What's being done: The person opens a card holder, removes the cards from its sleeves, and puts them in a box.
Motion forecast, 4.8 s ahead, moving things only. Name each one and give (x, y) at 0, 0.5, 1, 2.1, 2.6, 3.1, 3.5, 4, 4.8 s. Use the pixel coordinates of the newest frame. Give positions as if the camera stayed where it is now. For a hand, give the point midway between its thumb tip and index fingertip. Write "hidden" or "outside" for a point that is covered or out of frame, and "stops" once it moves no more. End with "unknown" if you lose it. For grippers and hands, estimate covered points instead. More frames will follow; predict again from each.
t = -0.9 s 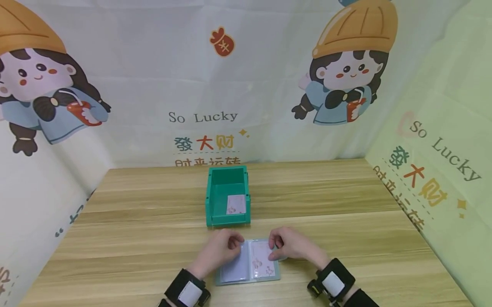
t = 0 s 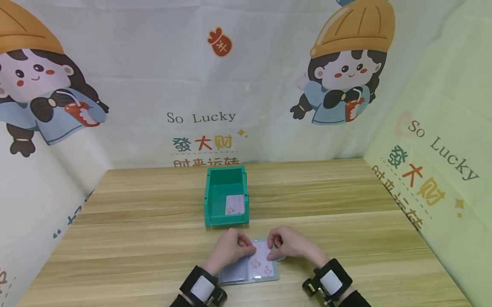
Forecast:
pale pink illustrated card: (261, 259) (262, 259) (262, 259) (261, 259) (260, 259) (255, 258) (247, 259) (236, 254) (230, 219)
left hand: (247, 242) (246, 240) (247, 240) (246, 239) (245, 238) (242, 239) (236, 236) (229, 234) (221, 209)

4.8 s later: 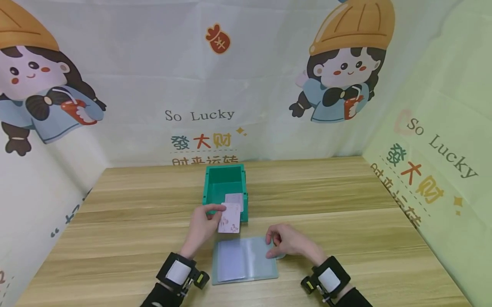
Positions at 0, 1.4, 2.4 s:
pale pink illustrated card: (229, 217) (235, 202) (233, 203)
left hand: (220, 207) (228, 205) (236, 244)

